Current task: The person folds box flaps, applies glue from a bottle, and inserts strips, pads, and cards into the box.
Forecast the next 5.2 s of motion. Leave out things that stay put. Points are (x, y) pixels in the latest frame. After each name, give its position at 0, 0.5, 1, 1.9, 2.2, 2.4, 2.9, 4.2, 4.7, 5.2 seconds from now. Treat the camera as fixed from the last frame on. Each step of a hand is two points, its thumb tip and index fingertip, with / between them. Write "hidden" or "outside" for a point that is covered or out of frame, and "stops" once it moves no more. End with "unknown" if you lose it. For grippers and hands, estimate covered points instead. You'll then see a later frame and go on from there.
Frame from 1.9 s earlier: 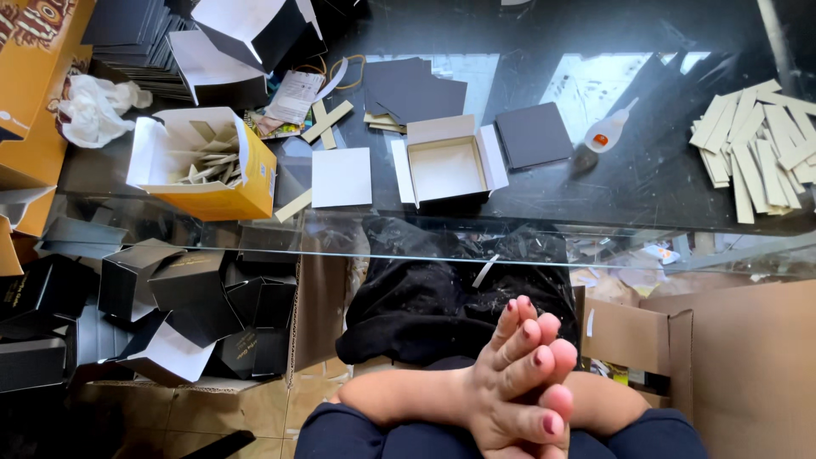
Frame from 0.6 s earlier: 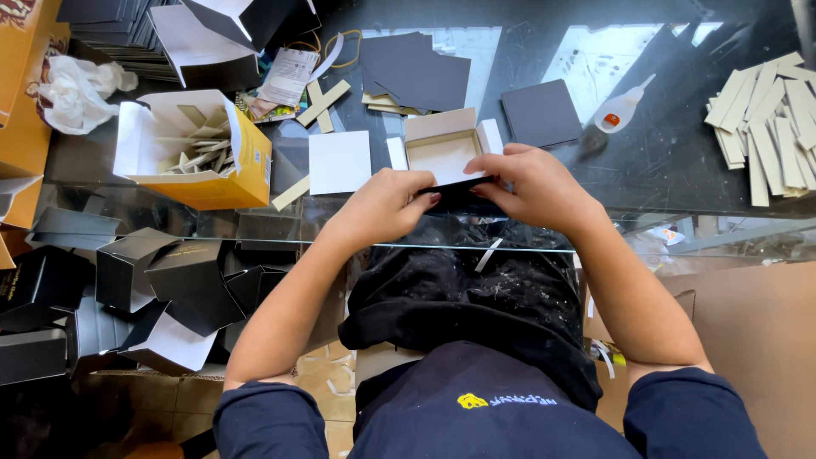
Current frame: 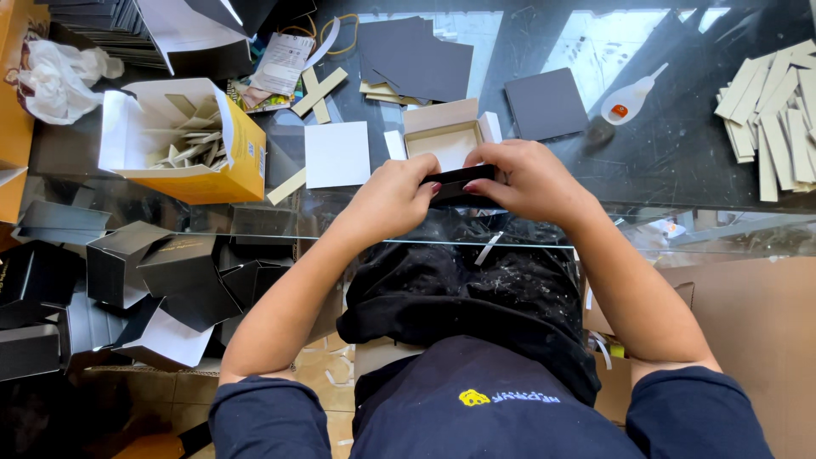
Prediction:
small black box tray with folding flaps: (446, 153) (446, 152) (448, 151) (463, 152) (462, 154) (462, 152) (464, 153) (464, 139) (463, 142) (469, 145)
left hand: (432, 187)/(438, 185) (431, 186)/(434, 173) (432, 199)/(429, 200) (453, 199)/(448, 195) (448, 195)/(450, 185) (448, 195)/(451, 192) (446, 195)/(444, 197) (480, 175)/(473, 183) stops
right hand: (472, 184)/(468, 170) (475, 174)/(473, 162) (472, 196)/(475, 189) (493, 177)/(485, 173) (482, 173)/(484, 151) (480, 197)/(483, 183) (451, 207)/(457, 195) (486, 195)/(490, 178) (491, 190)/(489, 175) (480, 199)/(491, 179)

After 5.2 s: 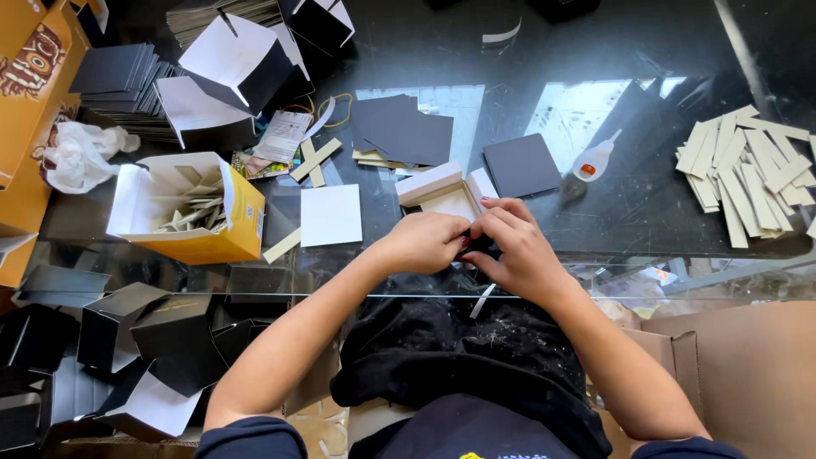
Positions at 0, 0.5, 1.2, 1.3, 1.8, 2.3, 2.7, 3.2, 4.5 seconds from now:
small black box tray with folding flaps: (449, 209) (453, 205) (462, 230) (465, 228) (466, 227) (465, 223) (466, 222) (467, 223) (472, 237)
left hand: (463, 240)/(461, 246) (459, 258)/(448, 242) (454, 288)/(438, 264) (453, 284)/(451, 263) (450, 254)/(454, 242) (451, 248)/(455, 252) (452, 254)/(447, 262) (463, 255)/(451, 266) (451, 278)/(444, 278)
right hand: (464, 257)/(473, 239) (475, 248)/(473, 236) (509, 267)/(486, 238) (494, 250)/(493, 254) (490, 234)/(481, 228) (450, 267)/(458, 243) (463, 264)/(466, 242) (493, 252)/(491, 241) (502, 269)/(508, 261)

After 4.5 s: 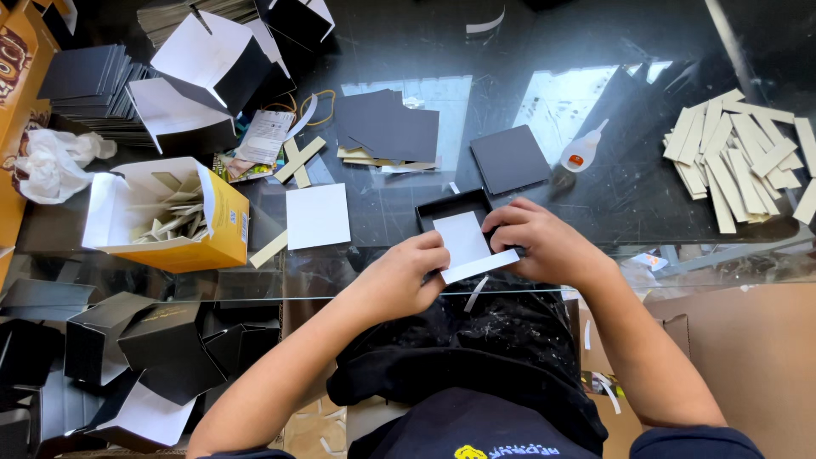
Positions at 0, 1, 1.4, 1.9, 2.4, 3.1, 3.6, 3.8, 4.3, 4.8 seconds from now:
small black box tray with folding flaps: (462, 233) (456, 229) (459, 229) (468, 226) (479, 239) stops
white glue bottle: (581, 150) (581, 150) (581, 150) (581, 150) (586, 149) (502, 226) (525, 218) (534, 230) (569, 212) (619, 157)
left hand: (442, 276)/(435, 276) (442, 257)/(448, 240) (445, 270)/(449, 266) (477, 297)/(444, 261) (475, 298)/(445, 253) (472, 298)/(446, 256) (473, 299)/(447, 255) (480, 300)/(446, 257) (480, 300)/(447, 256) (478, 303)/(443, 262)
right hand: (493, 264)/(499, 256) (484, 253)/(484, 250) (485, 259)/(480, 256) (475, 272)/(472, 251) (570, 160)/(589, 162) (515, 223)/(499, 220) (541, 217)/(527, 213) (566, 231)/(537, 223) (576, 223)/(570, 200) (610, 169)/(650, 139)

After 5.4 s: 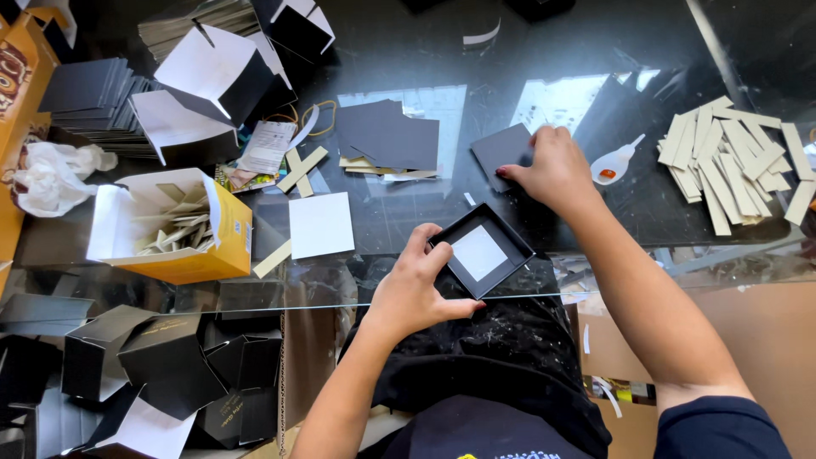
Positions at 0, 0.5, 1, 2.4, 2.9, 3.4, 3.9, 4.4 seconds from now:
black square pad: (506, 156) (513, 147) (487, 240) (477, 251) (477, 251) (478, 253) (485, 256) (494, 253)
left hand: (472, 308)/(443, 264) (469, 306)/(444, 264) (468, 307)/(443, 263) (468, 307)/(445, 259) (463, 253)/(458, 232) (450, 259)/(457, 237) (456, 266)/(465, 225) (469, 267)/(468, 219)
right hand: (504, 173)/(536, 148) (543, 149)/(546, 144) (511, 223)/(507, 203) (496, 240)/(497, 237) (495, 232)/(483, 210) (491, 232)/(481, 216) (493, 253)/(492, 232) (501, 255)/(508, 231)

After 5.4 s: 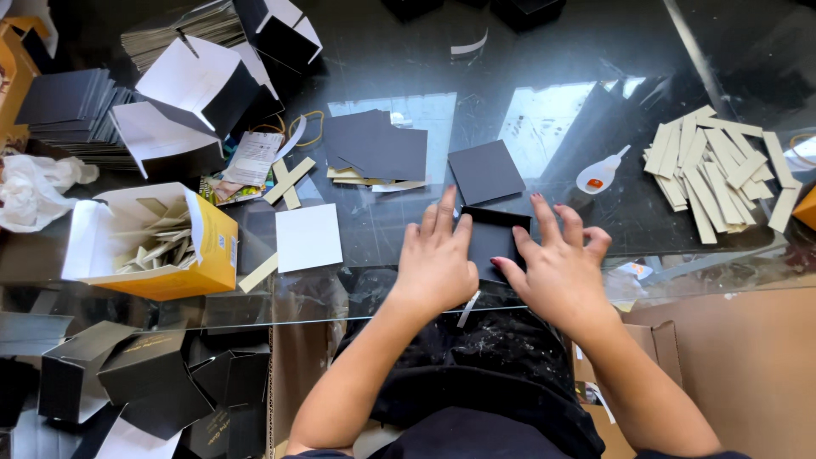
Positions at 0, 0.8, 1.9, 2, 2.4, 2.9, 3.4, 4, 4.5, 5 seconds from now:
small black box tray with folding flaps: (492, 244) (494, 247) (492, 243) (499, 244) (492, 248) (465, 237) (526, 49) stops
black square pad: (491, 249) (491, 251) (490, 247) (496, 248) (492, 250) (464, 241) (526, 49) stops
white and black unfolded box blank: (194, 84) (194, 84) (194, 84) (194, 84) (194, 84) (194, 84) (182, 83) (438, 246) (435, 257) (432, 251)
left hand: (457, 266)/(465, 220) (466, 266)/(468, 241) (467, 256)/(466, 222) (462, 257)/(468, 221) (454, 252)/(464, 216) (413, 233)/(421, 198) (253, 127)/(216, 78) (439, 305)/(440, 260) (398, 232)/(399, 219) (395, 244)/(375, 256)
right hand: (503, 263)/(520, 234) (484, 258)/(494, 233) (488, 261)/(500, 232) (501, 267)/(524, 241) (485, 266)/(501, 236) (499, 203)/(483, 196) (499, 71)/(526, 68) (443, 199)/(433, 205) (441, 220)/(440, 215) (466, 224)/(463, 221)

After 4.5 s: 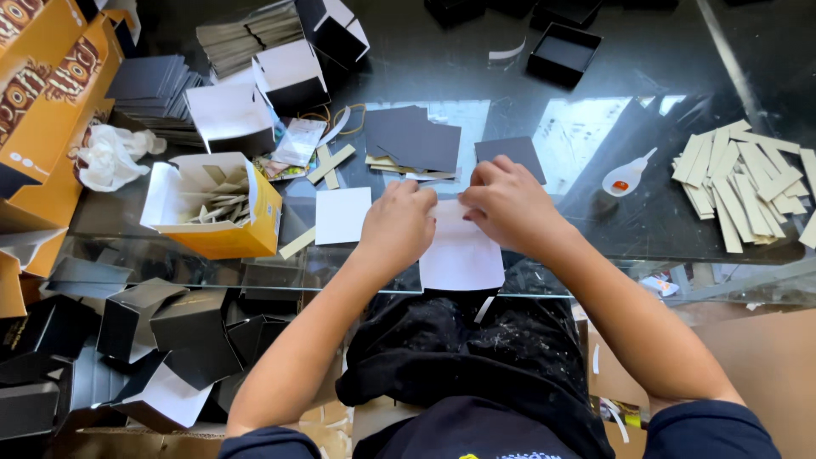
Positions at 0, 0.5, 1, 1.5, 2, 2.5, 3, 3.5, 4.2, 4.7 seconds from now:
white and black unfolded box blank: (462, 245) (460, 236) (467, 252) (467, 238) (494, 260) (497, 279) (487, 251) (485, 257) (486, 249) (480, 257)
square card, white with a printed side: (343, 215) (343, 215) (343, 215) (343, 215) (343, 215) (343, 215) (343, 215) (343, 215) (357, 219) (434, 225)
left hand: (428, 219)/(430, 208) (425, 228)/(406, 239) (439, 224)/(441, 214) (426, 226)/(422, 226) (448, 222)/(455, 222) (466, 252)/(459, 233) (451, 238)/(438, 218) (460, 221)/(470, 204) (383, 236)/(362, 217) (393, 210)/(402, 201)
right hand: (470, 212)/(469, 207) (493, 216)/(491, 213) (477, 207)/(471, 209) (494, 215)/(493, 203) (485, 210)/(474, 211) (499, 232)/(498, 232) (526, 220)/(516, 213) (501, 214)/(500, 211) (515, 227)/(523, 231) (463, 234)/(456, 192)

